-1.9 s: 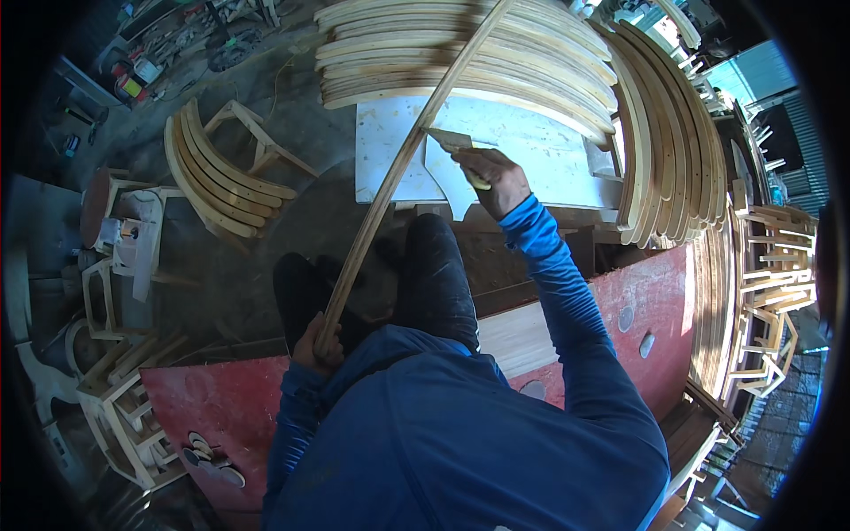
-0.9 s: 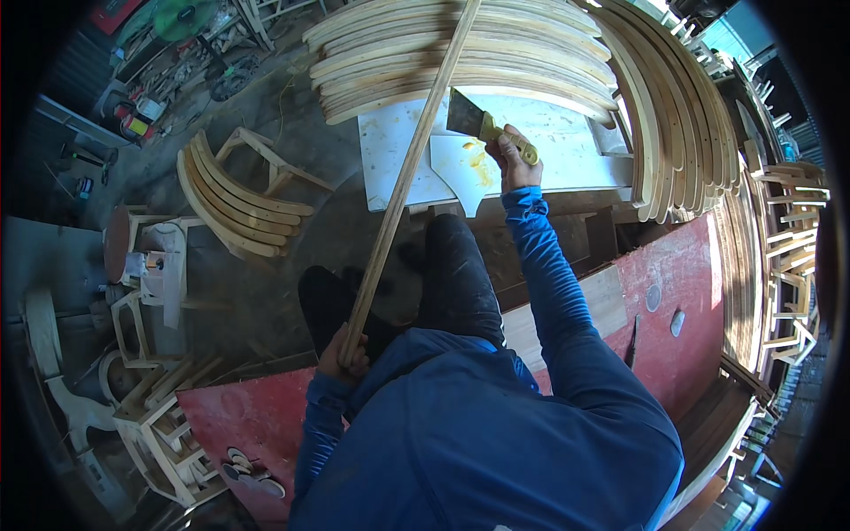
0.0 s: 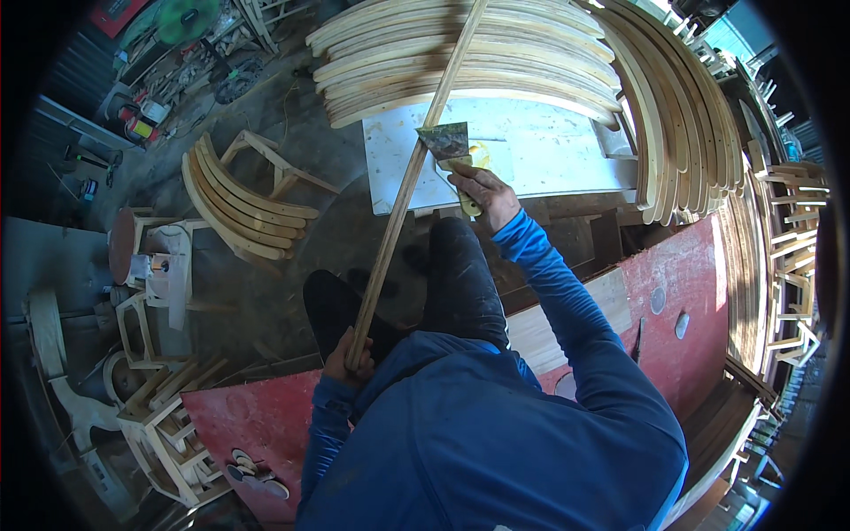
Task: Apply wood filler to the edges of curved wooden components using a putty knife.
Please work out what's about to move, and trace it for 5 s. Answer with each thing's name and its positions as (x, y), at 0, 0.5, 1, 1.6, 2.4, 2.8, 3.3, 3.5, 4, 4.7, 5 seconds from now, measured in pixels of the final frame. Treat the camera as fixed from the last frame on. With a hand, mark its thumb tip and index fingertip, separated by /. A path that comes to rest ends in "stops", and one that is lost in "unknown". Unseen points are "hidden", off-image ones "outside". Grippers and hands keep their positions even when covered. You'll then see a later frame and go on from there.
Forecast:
long curved wooden strip: (413, 169) (414, 166) (413, 172) (413, 147) (409, 172) (407, 186) (398, 186) (398, 190) (397, 194) (397, 200) (399, 200)
putty knife with yellow handle: (456, 163) (445, 177) (436, 197) (446, 119) (490, 183) (514, 174) (504, 167) (498, 171) (496, 176) (494, 203) (486, 222)
white filler palette board: (481, 158) (481, 158) (481, 158) (481, 158) (481, 158) (481, 158) (481, 158) (481, 158) (481, 158) (481, 158) (441, 192)
left hand: (345, 328)/(369, 342) (346, 328)/(368, 342) (344, 329)/(368, 342) (343, 327)/(365, 338) (332, 339)/(356, 350) (327, 353)/(349, 362) (330, 353)/(346, 364) (331, 351)/(347, 363) (334, 350)/(350, 364) (334, 348)/(354, 357) (336, 346)/(356, 357)
right hand: (465, 197)/(452, 175) (453, 197)/(439, 179) (449, 212)/(432, 194) (451, 139)/(438, 120) (497, 198)/(494, 182) (521, 183)/(515, 171) (509, 175)/(506, 166) (503, 179)/(499, 170) (501, 185)/(497, 175) (503, 219)/(495, 204) (498, 251)/(483, 233)

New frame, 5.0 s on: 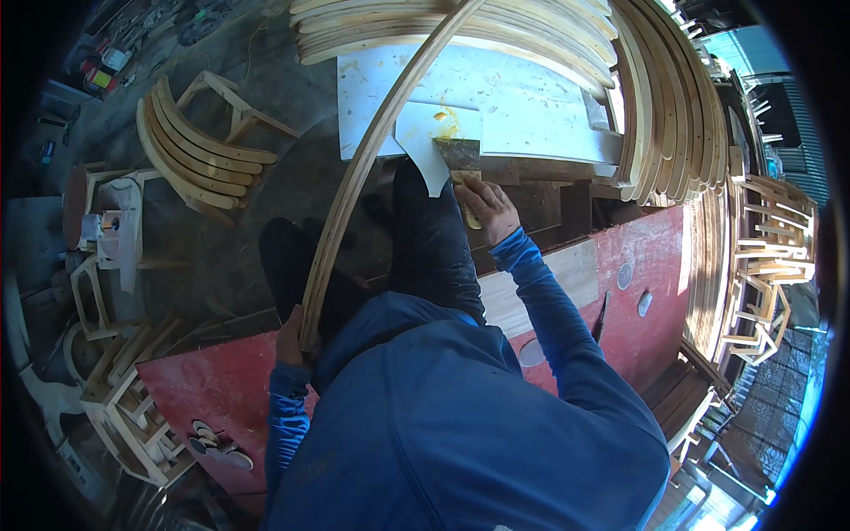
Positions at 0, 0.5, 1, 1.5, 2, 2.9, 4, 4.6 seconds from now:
long curved wooden strip: (369, 146) (372, 140) (377, 132) (383, 126) (380, 129) (383, 125) stops
putty knife with yellow handle: (465, 177) (474, 144) (499, 115) (497, 80) (486, 66) (449, 98) (459, 88) (495, 67)
white filler palette board: (436, 138) (444, 114) (453, 106) stops
right hand: (474, 208)/(460, 189) (482, 175)/(469, 152) (503, 140)/(496, 124) (528, 84)/(521, 79) (511, 63)/(507, 61) (452, 122)/(436, 101) (461, 122)/(446, 100) (514, 73)/(511, 66)

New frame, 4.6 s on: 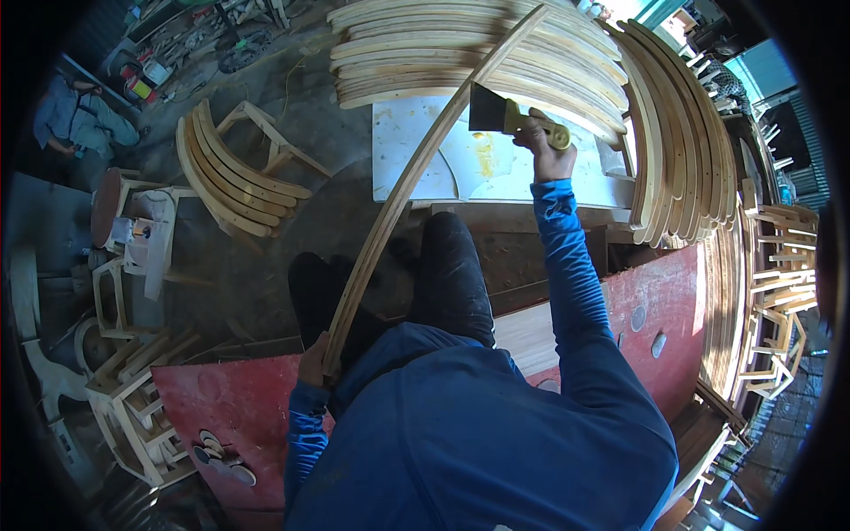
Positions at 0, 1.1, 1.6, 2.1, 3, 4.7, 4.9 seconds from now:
putty knife with yellow handle: (513, 119) (512, 101) (483, 142) (501, 94) (494, 121) (508, 107) (520, 100)
right hand: (529, 125)/(527, 118) (514, 108)/(515, 100) (492, 151)/(488, 137) (498, 104)/(492, 91) (494, 132)/(493, 120) (529, 94)/(526, 95) (535, 92)/(534, 91)

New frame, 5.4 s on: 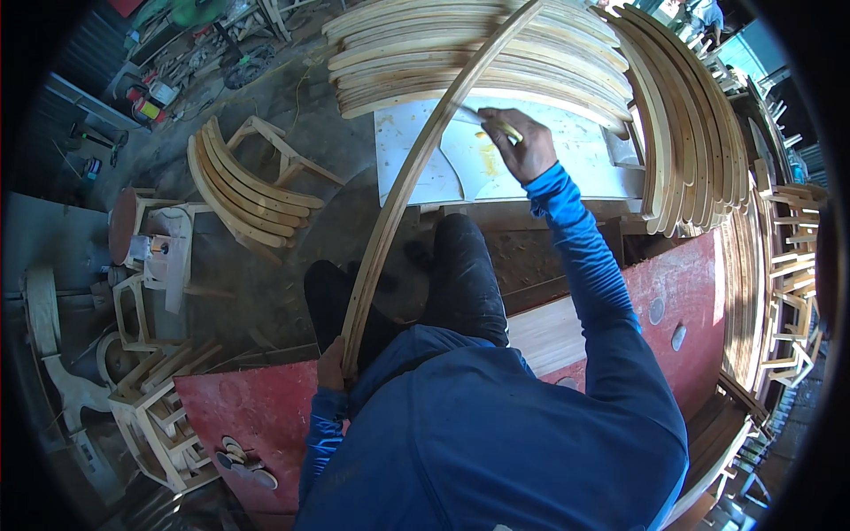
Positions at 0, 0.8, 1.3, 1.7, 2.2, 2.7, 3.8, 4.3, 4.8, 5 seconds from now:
putty knife with yellow handle: (489, 122) (513, 146) (499, 143) (516, 140) (504, 143) (514, 145) (485, 140) (484, 138) (485, 128) (484, 140)
right hand: (487, 133)/(483, 120) (516, 153)/(515, 142) (502, 150)/(498, 141) (523, 139)/(519, 131) (506, 151)/(503, 141) (518, 145)/(515, 137) (495, 163)/(484, 145) (496, 163)/(479, 145) (493, 158)/(479, 140) (493, 165)/(480, 148)

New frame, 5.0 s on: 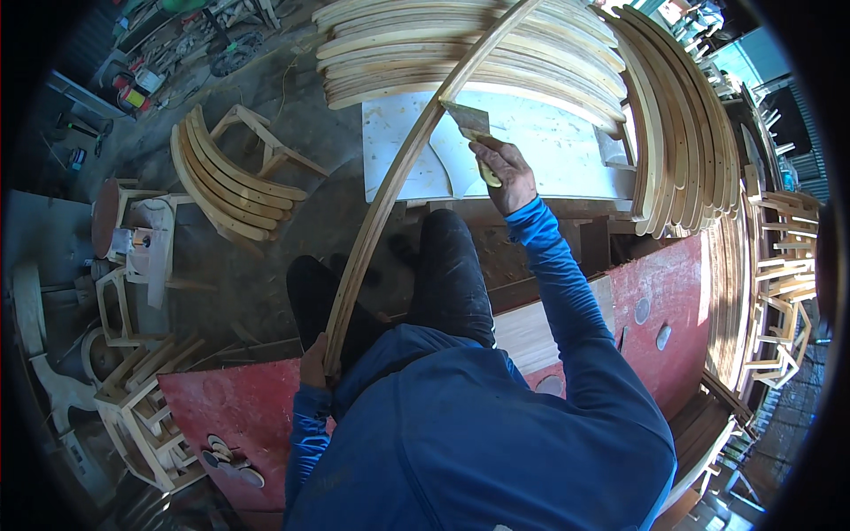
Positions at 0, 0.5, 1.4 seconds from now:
putty knife with yellow handle: (477, 137) (471, 144) (461, 148)
right hand: (485, 163)/(472, 144) (481, 172)/(467, 152) (462, 165)/(458, 148)

